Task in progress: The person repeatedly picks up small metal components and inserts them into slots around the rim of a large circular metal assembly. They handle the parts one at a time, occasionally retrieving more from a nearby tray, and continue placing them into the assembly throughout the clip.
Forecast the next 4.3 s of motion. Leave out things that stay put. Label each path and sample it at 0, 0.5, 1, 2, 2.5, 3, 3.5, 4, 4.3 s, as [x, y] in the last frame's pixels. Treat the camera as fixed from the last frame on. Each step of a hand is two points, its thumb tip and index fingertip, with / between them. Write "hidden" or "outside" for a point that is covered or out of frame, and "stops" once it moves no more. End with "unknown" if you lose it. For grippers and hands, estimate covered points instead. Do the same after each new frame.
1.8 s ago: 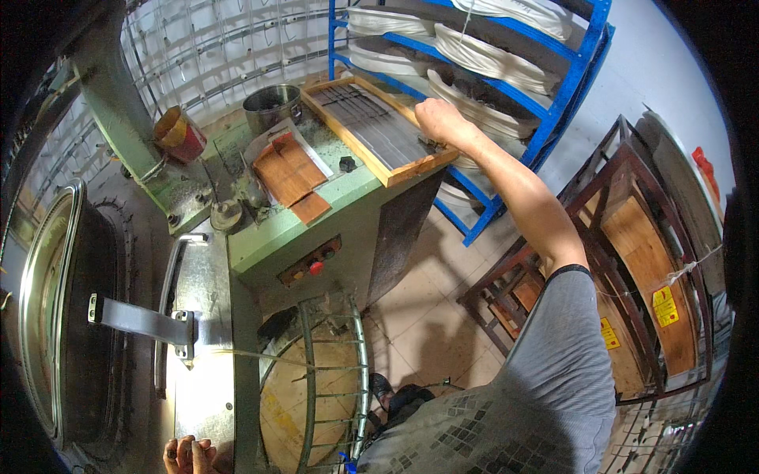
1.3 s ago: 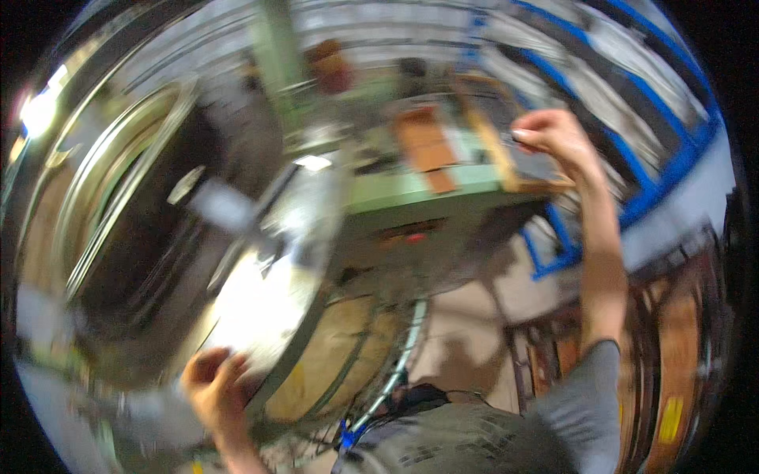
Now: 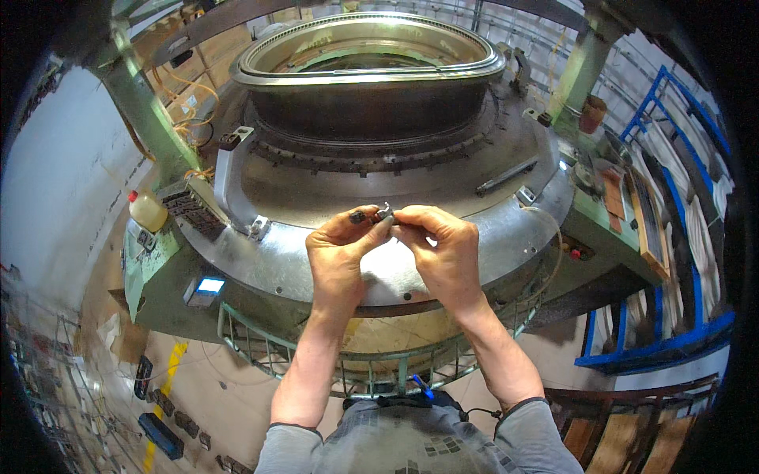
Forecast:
stack of thin metal plates: [384, 213] [396, 225] [390, 236] [402, 258] [404, 251] stops
left hand: [383, 225]/[378, 209] [393, 234]/[383, 226] [388, 252]/[376, 239] [397, 271]/[392, 254] [393, 267]/[394, 257] [393, 267]/[395, 255] [392, 269]/[393, 257] [402, 266]/[398, 254] [401, 265]/[396, 253]
right hand: [397, 230]/[396, 216] [409, 244]/[413, 229] [401, 250]/[403, 239] [407, 264]/[401, 247] [407, 260]/[403, 243] [408, 260]/[403, 241] [404, 258]/[402, 249] [404, 254]/[403, 240] [402, 254]/[402, 242]

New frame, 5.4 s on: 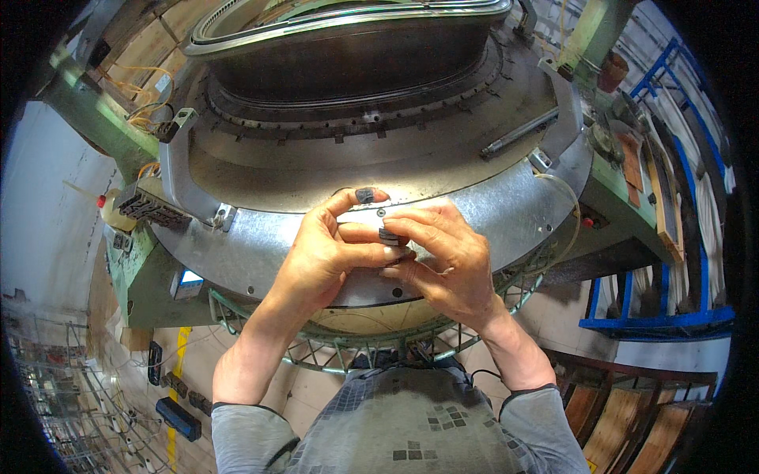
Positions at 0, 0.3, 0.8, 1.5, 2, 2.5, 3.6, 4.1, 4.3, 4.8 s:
stack of thin metal plates: [390, 237] [406, 256] [482, 344] [479, 356] [450, 301] [401, 223] [377, 178] stops
left hand: [391, 252]/[385, 201] [404, 272]/[402, 204] [480, 352]/[479, 292] [490, 339]/[480, 307] [456, 279]/[449, 236] [378, 202]/[384, 174] [360, 165]/[360, 138] [368, 167]/[363, 137] stops
right hand: [386, 272]/[391, 219] [403, 282]/[407, 223] [466, 364]/[500, 311] [461, 367]/[505, 320] [434, 319]/[469, 249] [392, 246]/[411, 151] [378, 199]/[371, 118] stops

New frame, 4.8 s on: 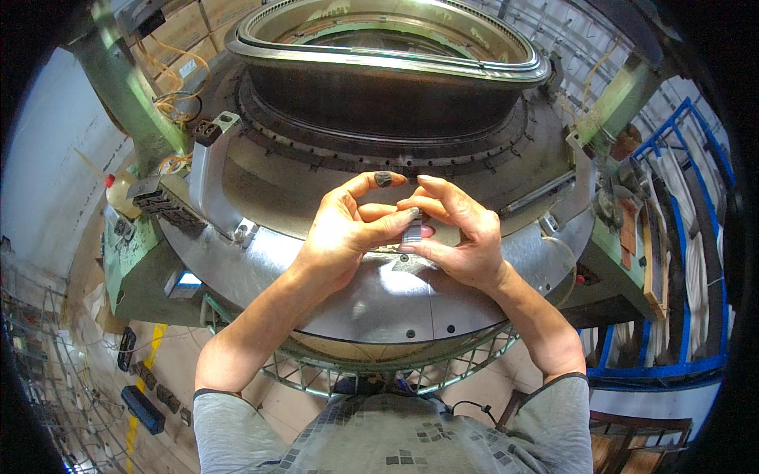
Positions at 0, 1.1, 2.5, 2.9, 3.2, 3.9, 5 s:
stack of thin metal plates: [413, 229] [420, 229] [422, 222] [424, 222] [423, 225] [422, 227] [433, 217]
left hand: [407, 217]/[403, 181] [406, 222]/[407, 181] [401, 212]/[407, 189] [399, 211]/[401, 186] [403, 217]/[398, 185] [403, 218]/[396, 183] [404, 226]/[402, 196]
right hand: [405, 247]/[418, 174] [410, 247]/[420, 178] [417, 246]/[428, 182] [420, 242]/[425, 184] [420, 241]/[420, 192] [418, 242]/[419, 196] [425, 241]/[426, 181]

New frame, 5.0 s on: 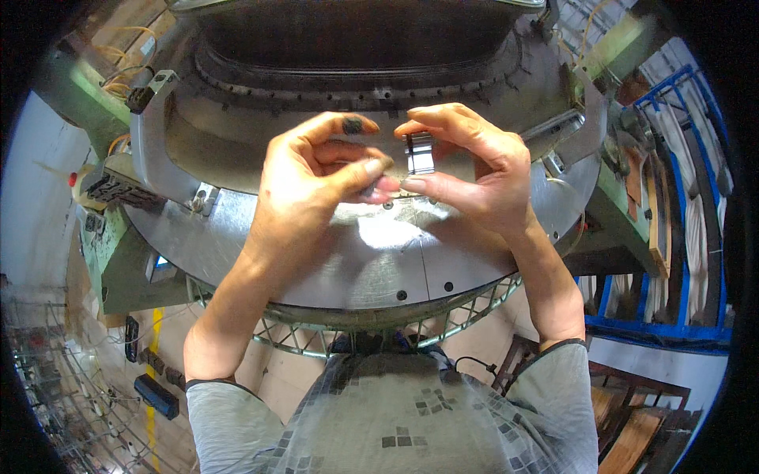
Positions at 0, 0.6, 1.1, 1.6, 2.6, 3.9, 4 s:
stack of thin metal plates: [419, 154] [396, 166] [394, 167] [397, 178] [400, 173] [386, 163] [386, 160]
left hand: [384, 167]/[379, 133] [385, 168]/[376, 123] [392, 175]/[381, 114] [398, 184]/[379, 119] [374, 154]/[382, 119] [398, 176]/[378, 156] [397, 175]/[379, 157]
right hand: [411, 184]/[407, 110] [393, 194]/[390, 134] [396, 188]/[390, 136] [394, 196]/[386, 157] [392, 198]/[391, 108] [396, 178]/[391, 154] [398, 175]/[393, 154]

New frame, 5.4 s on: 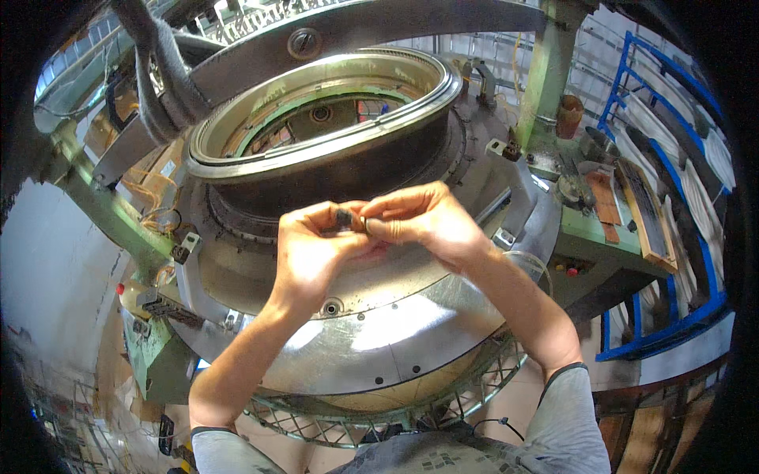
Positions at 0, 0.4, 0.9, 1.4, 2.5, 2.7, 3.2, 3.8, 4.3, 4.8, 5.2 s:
stack of thin metal plates: [362, 224] [374, 121] hidden hidden hidden hidden hidden hidden [367, 118] [386, 139] [365, 230]
left hand: [370, 236]/[373, 220] [361, 122]/[360, 104] [367, 125]/[371, 116] [359, 121]/[369, 117] [364, 124]/[375, 119] [374, 127]/[386, 122] [366, 126]/[377, 118] [373, 125]/[376, 115] [371, 128]/[372, 108] [384, 155]/[375, 120] [371, 237]/[361, 211]
right hand: [371, 226]/[360, 211] [386, 121]/[378, 114] [377, 127]/[374, 121] [377, 128]/[373, 121] [386, 126]/[379, 119] [390, 123]/[380, 118] [385, 125]/[379, 119] [384, 122]/[380, 117] [386, 120]/[383, 113] [402, 139]/[398, 124] [378, 201]/[375, 181]

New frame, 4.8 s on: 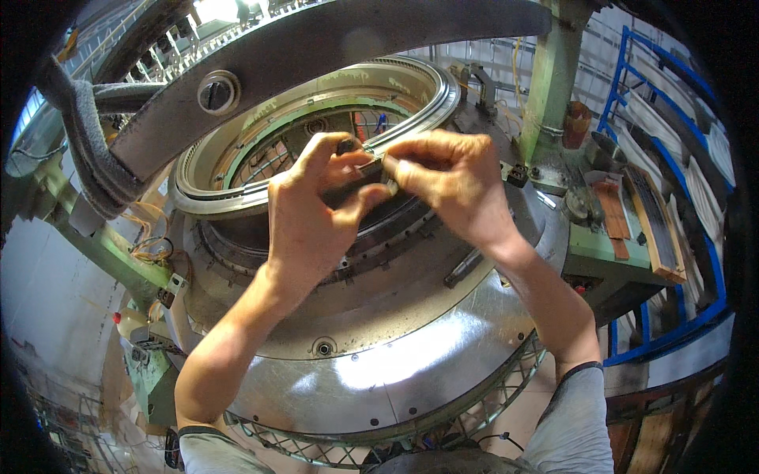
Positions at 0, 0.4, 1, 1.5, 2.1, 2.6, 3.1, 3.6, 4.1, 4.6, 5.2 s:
stack of thin metal plates: [372, 169] [354, 269] [354, 294] [355, 298] [352, 297] [355, 303] [345, 293] [349, 286] [350, 293] [348, 288] [349, 284]
left hand: [372, 188]/[359, 149] [361, 278]/[350, 248] [355, 300]/[353, 281] [363, 305]/[361, 289] [362, 305]/[362, 290] [353, 290]/[360, 285] [341, 278]/[348, 273] [338, 275]/[341, 269] [344, 278]/[344, 270] [340, 273]/[343, 269] [338, 271]/[338, 267]
right hand: [391, 170]/[386, 151] [367, 240]/[362, 217] [379, 169]/[378, 155] [380, 169]/[379, 154] [378, 164]/[370, 144] [382, 167]/[374, 149] [368, 235]/[373, 221] [357, 292]/[359, 288] [355, 290]/[361, 286] stops

